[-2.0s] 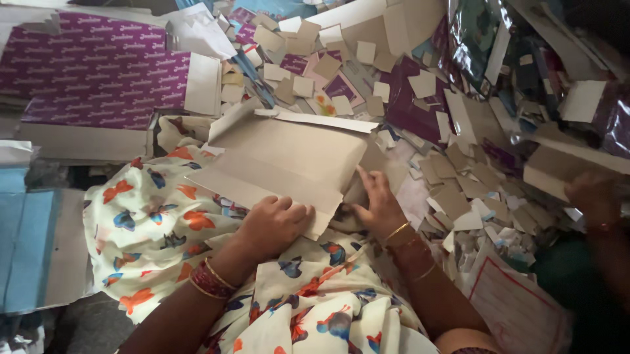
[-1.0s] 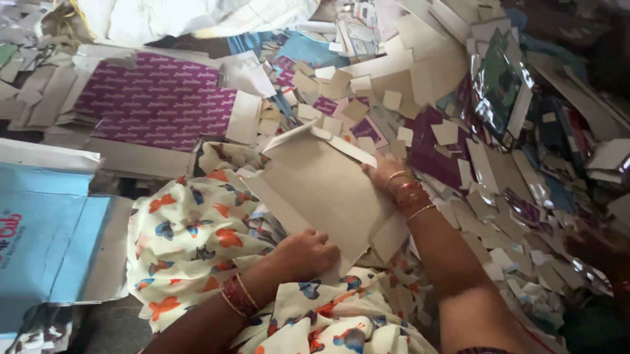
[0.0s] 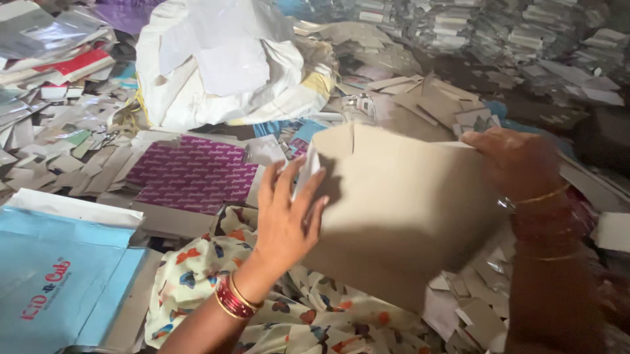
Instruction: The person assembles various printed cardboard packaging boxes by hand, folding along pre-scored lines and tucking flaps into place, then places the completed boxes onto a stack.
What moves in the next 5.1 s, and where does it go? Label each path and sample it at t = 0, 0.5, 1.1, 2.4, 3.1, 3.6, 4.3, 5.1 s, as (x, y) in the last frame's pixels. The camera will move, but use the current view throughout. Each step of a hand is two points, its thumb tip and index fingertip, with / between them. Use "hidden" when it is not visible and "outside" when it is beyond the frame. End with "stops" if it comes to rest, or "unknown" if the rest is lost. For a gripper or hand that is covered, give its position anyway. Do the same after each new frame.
pink and grey Jasmine cardboard box: (404, 216) (404, 236) (371, 248) (366, 248) (358, 255) (362, 252) (366, 252) (369, 246)
left hand: (323, 201)/(318, 169) (330, 210)/(320, 163) (307, 224)/(318, 192) (317, 221)/(324, 220) (305, 206)/(314, 209) (344, 237)/(345, 220) (328, 222)/(337, 211) (327, 223)/(329, 223)
right hand: (475, 142)/(466, 135) (468, 181)/(457, 168) (437, 216)/(414, 198) (408, 219)/(402, 197) (364, 230)/(360, 228) (371, 220)/(364, 214) (355, 228)/(341, 203) (358, 229)/(355, 227)

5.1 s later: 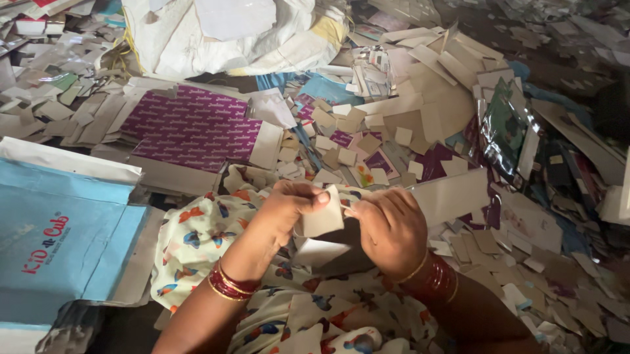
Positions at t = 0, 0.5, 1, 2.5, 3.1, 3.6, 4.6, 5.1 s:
pink and grey Jasmine cardboard box: (369, 226) (387, 229) (390, 231) (401, 164) (325, 169) (309, 157) (297, 168) (329, 147)
left hand: (325, 200)/(327, 199) (293, 205)/(282, 182) (338, 220)/(323, 174) (296, 192)/(276, 155) (299, 234)/(299, 186) (229, 231)/(240, 195) (186, 192)/(192, 171) (262, 257)/(259, 201)
right hand: (360, 209)/(357, 207) (396, 184)/(404, 175) (398, 184)/(396, 169) (452, 200)/(448, 205) (302, 287)/(297, 241) (396, 199)/(369, 184) (373, 205)/(373, 196) (391, 202)/(393, 188)

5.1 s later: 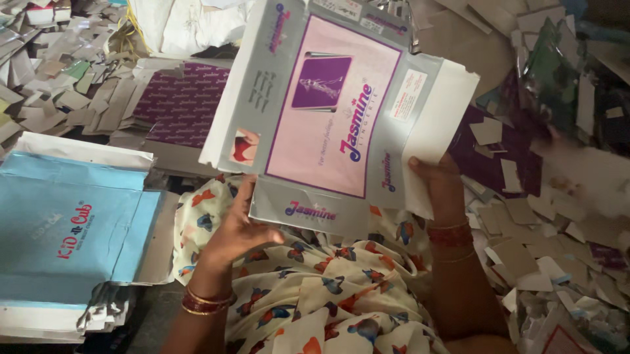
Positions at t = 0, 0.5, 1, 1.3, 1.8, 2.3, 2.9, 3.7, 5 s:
pink and grey Jasmine cardboard box: (335, 113) (352, 90) (333, 100) (314, 93) (313, 190) (322, 164) (317, 113) (221, 136) (213, 134)
left hand: (280, 235)/(269, 180) (274, 203)/(269, 196) (273, 200)/(273, 193) (280, 200)/(277, 207) (284, 240)/(301, 219) (269, 200)/(280, 200) (253, 189)/(243, 176) (216, 178)/(199, 183) (223, 163)/(232, 169)
right hand: (412, 161)/(414, 145) (426, 153)/(431, 143) (416, 156)/(415, 146) (437, 158)/(416, 152) (352, 213)/(342, 196) (365, 211)/(359, 199) (369, 184)/(369, 180) (287, 129)/(280, 126) (284, 148)/(284, 150)

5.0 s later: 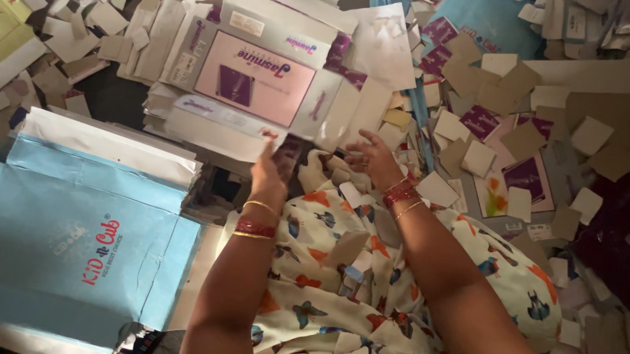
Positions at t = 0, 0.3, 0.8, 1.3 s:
pink and grey Jasmine cardboard box: (261, 81) (267, 85) (274, 83) (283, 90)
left hand: (271, 140)/(282, 146) (265, 147)/(279, 149) (281, 145)/(293, 152) (279, 160)/(276, 155)

